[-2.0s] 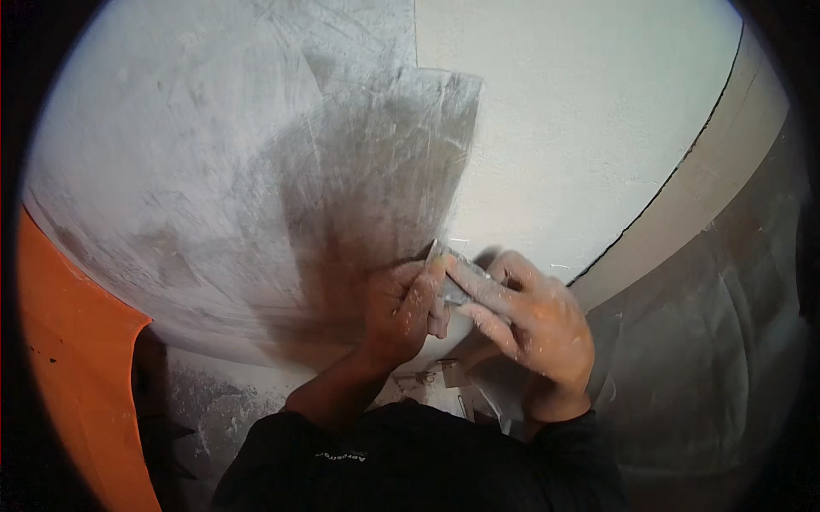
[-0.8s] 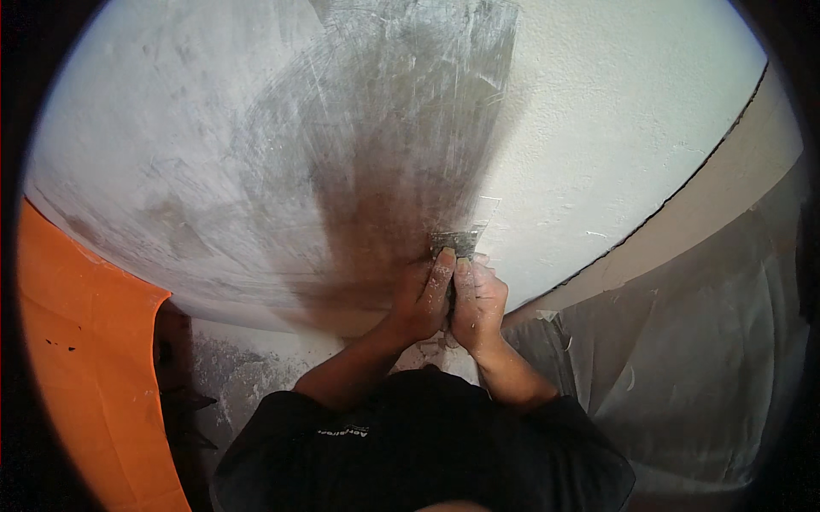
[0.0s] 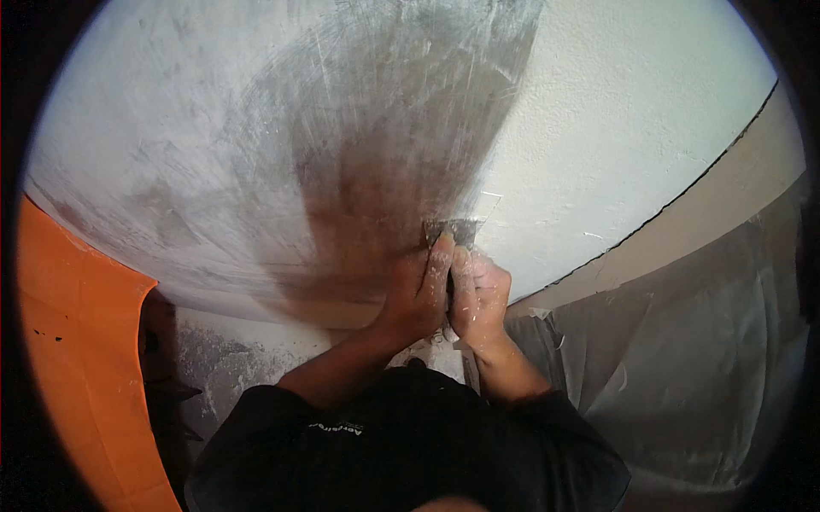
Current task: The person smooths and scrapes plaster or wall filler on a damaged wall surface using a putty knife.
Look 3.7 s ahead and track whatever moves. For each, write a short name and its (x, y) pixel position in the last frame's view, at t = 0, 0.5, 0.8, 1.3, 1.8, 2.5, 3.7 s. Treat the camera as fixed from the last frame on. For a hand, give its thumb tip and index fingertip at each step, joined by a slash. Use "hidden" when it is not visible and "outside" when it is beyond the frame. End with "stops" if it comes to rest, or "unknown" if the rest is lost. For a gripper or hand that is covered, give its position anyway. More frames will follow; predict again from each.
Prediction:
metal putty knife: (451, 260) (452, 264) (451, 258) (449, 254) (453, 266) (459, 243) (520, 304)
left hand: (441, 248)/(454, 267) (447, 245)/(456, 272) (446, 242)/(453, 270) (442, 238)/(454, 265) (451, 257)/(457, 276) (453, 228)/(467, 236) (469, 278)/(496, 230)
right hand: (454, 256)/(439, 263) (454, 262)/(438, 261) (453, 261)/(440, 251) (452, 253)/(437, 260) (462, 260)/(442, 266) (466, 236)/(454, 260) (508, 328)/(490, 311)

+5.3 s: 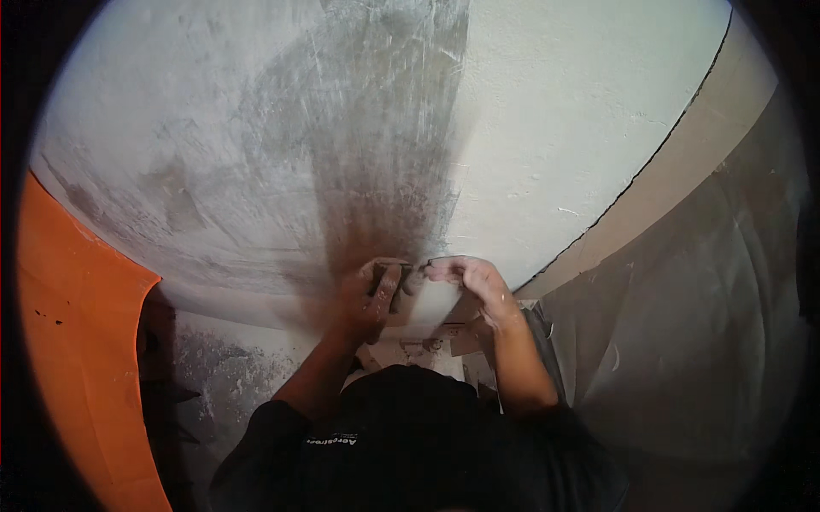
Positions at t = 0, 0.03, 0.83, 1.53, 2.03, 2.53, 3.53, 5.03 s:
metal putty knife: (388, 287) (392, 293) (434, 260) (435, 245) (438, 240) stops
left hand: (391, 272)/(405, 271) (395, 278)/(408, 279) (435, 232)/(448, 237) (439, 231)/(448, 228) (438, 220)/(450, 223) (433, 222)/(445, 229) (438, 213)/(450, 220) (440, 202)/(451, 208)
right hand: (492, 298)/(441, 293) (484, 294)/(441, 284) (442, 268)/(422, 281) (446, 244)/(430, 266) (447, 234)/(431, 262) (445, 235)/(430, 261) (452, 234)/(438, 263) (448, 226)/(433, 258)

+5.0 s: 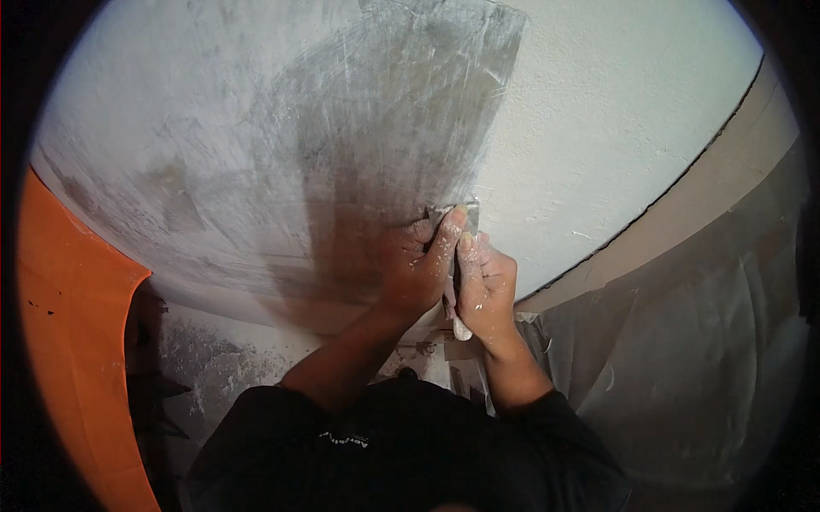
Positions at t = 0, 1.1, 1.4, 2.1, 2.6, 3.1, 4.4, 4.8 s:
left hand: (455, 215)/(465, 221) (454, 204)/(472, 213) (454, 206)/(472, 215) (441, 243)/(460, 247) (446, 241)/(455, 257) (447, 240)/(454, 258) (457, 224)/(470, 241) (455, 221)/(472, 237)
right hand: (463, 241)/(445, 272) (466, 229)/(457, 266) (464, 231)/(459, 266) (449, 261)/(430, 268) (454, 252)/(433, 259) (454, 253)/(433, 258) (464, 241)/(455, 269) (466, 235)/(458, 273)

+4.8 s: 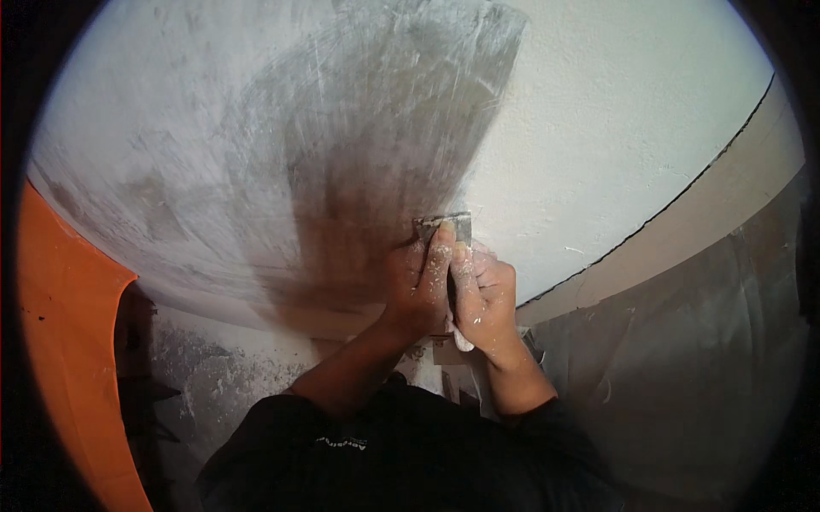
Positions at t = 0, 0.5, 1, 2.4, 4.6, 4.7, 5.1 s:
metal putty knife: (448, 262) (453, 260) (452, 257) (509, 321) (358, 372) (343, 365) (375, 350)
left hand: (445, 235)/(462, 252) (447, 227)/(465, 249) (442, 227)/(465, 247) (430, 261)/(459, 207) (338, 409)/(342, 397) (332, 404)/(334, 394) (366, 384)/(366, 369)
right hand: (456, 252)/(447, 291) (460, 245)/(456, 287) (458, 243)/(451, 279) (485, 308)/(488, 307) (359, 393)/(376, 363) (399, 375)/(383, 360) (410, 367)/(426, 364)

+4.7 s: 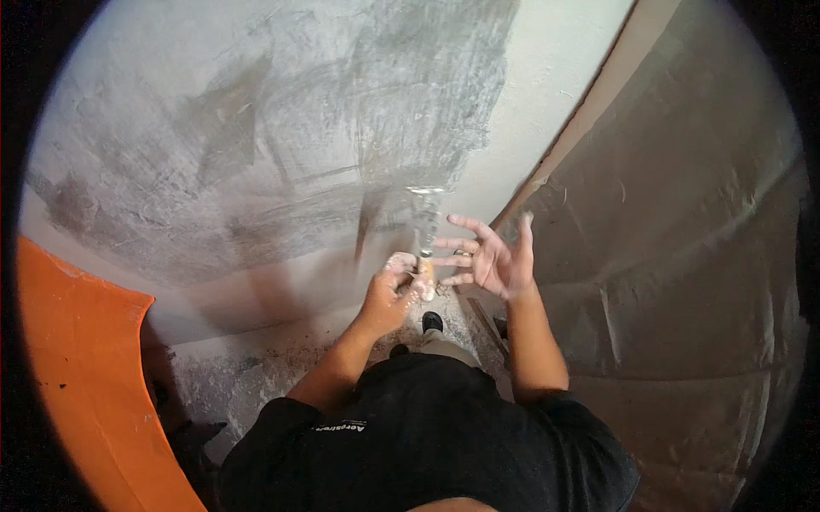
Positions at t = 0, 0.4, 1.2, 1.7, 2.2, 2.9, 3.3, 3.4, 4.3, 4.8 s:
metal putty knife: (425, 237) (431, 244) (503, 193) (502, 172) (484, 135) (484, 124) (485, 126) (486, 124) (489, 118) (490, 116)
left hand: (426, 281)/(425, 271) (434, 278)/(428, 267) (484, 226)/(487, 221) (488, 160)/(491, 157) (479, 124)/(485, 131) (487, 113)/(487, 128) (486, 115)/(489, 128) (487, 113)/(491, 127) (489, 102)/(491, 121) (487, 102)/(493, 114)
right hand: (475, 227)/(452, 230) (462, 255)/(473, 252) (507, 200)/(506, 206) (500, 165)/(492, 176) (493, 125)/(480, 124) (489, 140)/(498, 112) (491, 140)/(496, 114) (492, 139)/(497, 114) (495, 131)/(500, 109) (493, 129)/(501, 105)

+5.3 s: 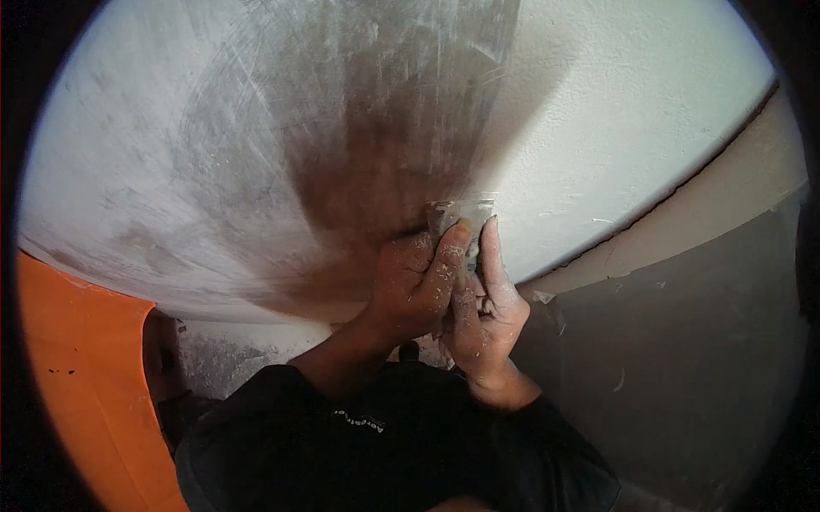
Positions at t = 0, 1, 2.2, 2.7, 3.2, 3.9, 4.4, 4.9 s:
metal putty knife: (461, 251) (464, 243) (540, 219) (489, 253) (443, 276) (451, 271) stops
left hand: (457, 235)/(471, 239) (464, 221)/(472, 237) (520, 284)/(537, 290) (482, 292)/(490, 283) (434, 260)/(449, 257) (447, 257)/(479, 257) (444, 245)/(481, 250) (451, 237)/(478, 254)
right hand: (457, 275)/(486, 224) (458, 264)/(490, 212) (552, 224)/(571, 222) (499, 267)/(503, 271) (450, 271)/(434, 279) (458, 263)/(441, 273) (457, 254)/(437, 264) (463, 253)/(438, 257)

